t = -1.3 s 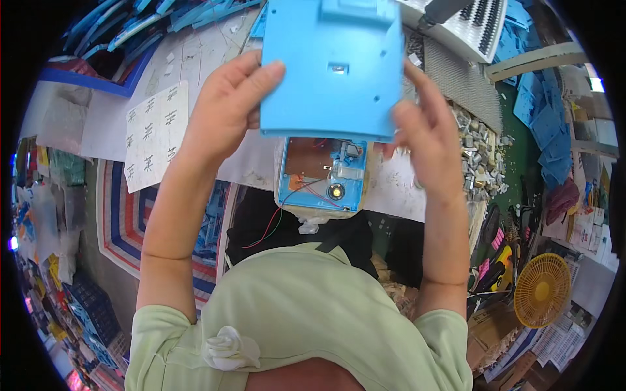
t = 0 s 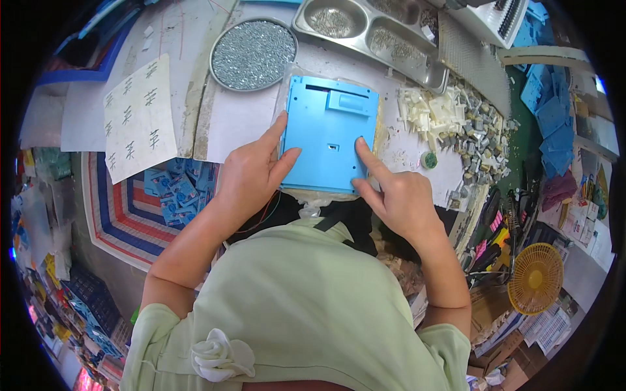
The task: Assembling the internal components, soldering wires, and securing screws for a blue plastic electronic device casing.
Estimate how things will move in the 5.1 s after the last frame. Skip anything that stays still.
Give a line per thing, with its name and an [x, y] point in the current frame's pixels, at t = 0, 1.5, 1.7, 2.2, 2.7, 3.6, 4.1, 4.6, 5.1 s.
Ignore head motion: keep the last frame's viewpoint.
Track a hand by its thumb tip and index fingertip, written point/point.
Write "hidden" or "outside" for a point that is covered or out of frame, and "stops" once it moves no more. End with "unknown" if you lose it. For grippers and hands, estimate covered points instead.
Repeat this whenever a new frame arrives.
left hand: [294, 157]/[285, 119] [245, 64]/[238, 57] [243, 62]/[239, 60] [285, 91]/[283, 84] [342, 144]/[347, 138] [352, 148]/[349, 142] [346, 143]/[347, 139] [245, 76]/[234, 64] [235, 60]/[226, 63]
right hand: [358, 183]/[362, 142] [271, 43]/[272, 39] [264, 33]/[266, 27] [374, 90]/[376, 90] [363, 94]/[373, 97] [359, 98]/[365, 94] [388, 98]/[389, 90] [426, 139]/[427, 129] [408, 123]/[411, 109]

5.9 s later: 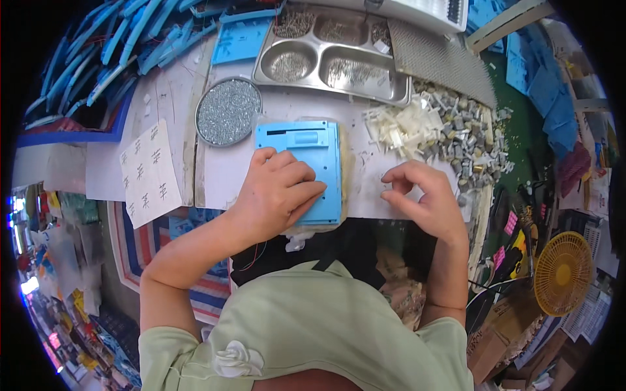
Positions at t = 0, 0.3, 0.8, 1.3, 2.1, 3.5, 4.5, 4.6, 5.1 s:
gray electric screwdriver: hidden hidden hidden outside [406, 38] [426, 112] [436, 188] [430, 201] [399, 272]
left hand: [310, 198]/[320, 190] [304, 205]/[323, 193] [291, 186]/[301, 170] [229, 115]/[224, 114] [291, 165]/[285, 162] [308, 190]/[310, 180] [273, 152]/[259, 161] [283, 172]/[268, 174] [301, 194]/[302, 184]
right hand: [386, 196]/[389, 181] [390, 194]/[392, 177] [417, 155]/[418, 135] outside [297, 104]/[297, 61] [303, 162]/[311, 115] [367, 202]/[379, 155] [358, 215]/[374, 173] [317, 253]/[343, 234]

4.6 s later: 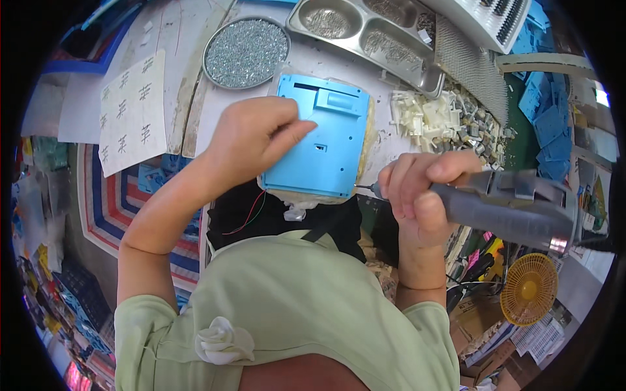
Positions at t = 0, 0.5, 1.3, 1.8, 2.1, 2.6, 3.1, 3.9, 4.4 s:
gray electric screwdriver: [491, 210] [442, 267] [463, 185] [483, 88] [466, 72] [455, 95] [388, 2] [369, 38] [367, 53]
left hand: [305, 131]/[285, 129] [315, 159]/[319, 149] [319, 166]/[317, 155] [317, 168]/[315, 160] [318, 171]/[314, 163] [313, 152]/[315, 141] [245, 62]/[243, 56] [258, 89]/[250, 86] [268, 115]/[262, 106]
right hand: [417, 204]/[438, 165] [346, 232]/[376, 216] [356, 146]/[384, 139] [398, 71]/[418, 72] [367, 68]/[384, 55] [390, 151]/[398, 98] [301, 17]/[320, 1] [273, 72]/[303, 47] [266, 87]/[286, 60]

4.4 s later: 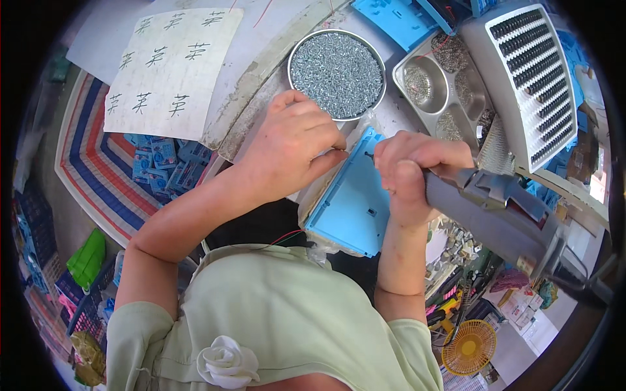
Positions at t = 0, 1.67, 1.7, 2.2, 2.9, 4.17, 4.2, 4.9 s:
gray electric screwdriver: [489, 215] [503, 269] [498, 272] [439, 289] [482, 317] [493, 261] [494, 260] [496, 313]
left hand: [333, 154]/[337, 147] [343, 140]/[344, 124] [342, 111]/[340, 95] [344, 78]/[332, 74] [329, 215]/[329, 209] [375, 209]/[397, 194] [374, 207]/[395, 192] [391, 183]/[409, 164]
right hand: [388, 167]/[417, 151] [446, 294]/[471, 231] [436, 291]/[462, 231] [325, 239]/[359, 230] [403, 336]/[434, 281] [471, 231]/[487, 225] [467, 225]/[483, 220] [475, 290]/[489, 275]

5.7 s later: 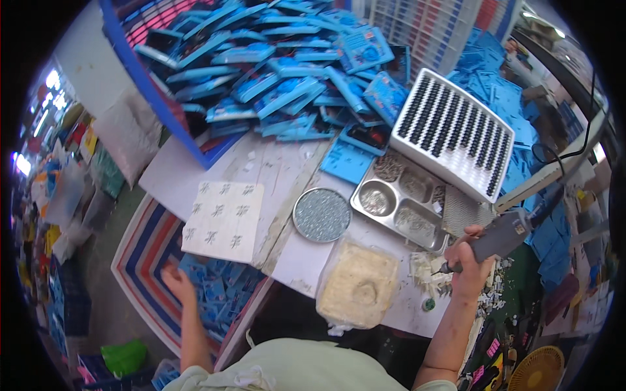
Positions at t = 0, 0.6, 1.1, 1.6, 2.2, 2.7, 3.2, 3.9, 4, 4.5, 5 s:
gray electric screwdriver: [495, 239] [482, 211] [477, 183] stops
blue casing with electronics: [386, 98] [377, 92] [425, 59] [365, 290] [354, 282] stops
left hand: [181, 269]/[173, 267] [362, 89]/[354, 90] [369, 77]/[365, 67] [325, 271]/[338, 265] [326, 282]/[340, 261] [342, 335]/[354, 331] [308, 336]/[301, 330] [312, 320]/[318, 313] stops
right hand: [462, 243]/[469, 226] [451, 225]/[458, 203] [478, 251]/[485, 222] [393, 280]/[392, 266] [382, 282]/[384, 272] [369, 329]/[369, 310] [323, 318]/[328, 308] [470, 176]/[471, 171] [463, 155]/[462, 149] [451, 141]/[451, 139] [371, 309]/[370, 304]

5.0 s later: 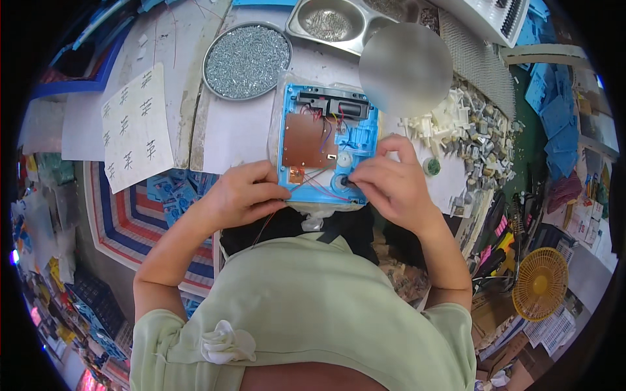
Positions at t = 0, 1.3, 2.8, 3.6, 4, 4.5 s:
white plastic lever piece: hidden [465, 138] [417, 184] [366, 154] [377, 157] [395, 163]
thin metal pin: hidden hidden hidden [334, 152] [330, 150] [371, 171]
left hand: [279, 206]/[284, 197] [417, 73]/[411, 65] [353, 158]/[355, 152] [328, 156]/[331, 145] [321, 155]/[323, 144] [343, 178]/[377, 167]
right hand: [358, 185]/[355, 178] [440, 146]/[445, 131] [400, 199]/[410, 183] [369, 171]/[371, 157] [365, 183]/[367, 162] [468, 171]/[477, 167]

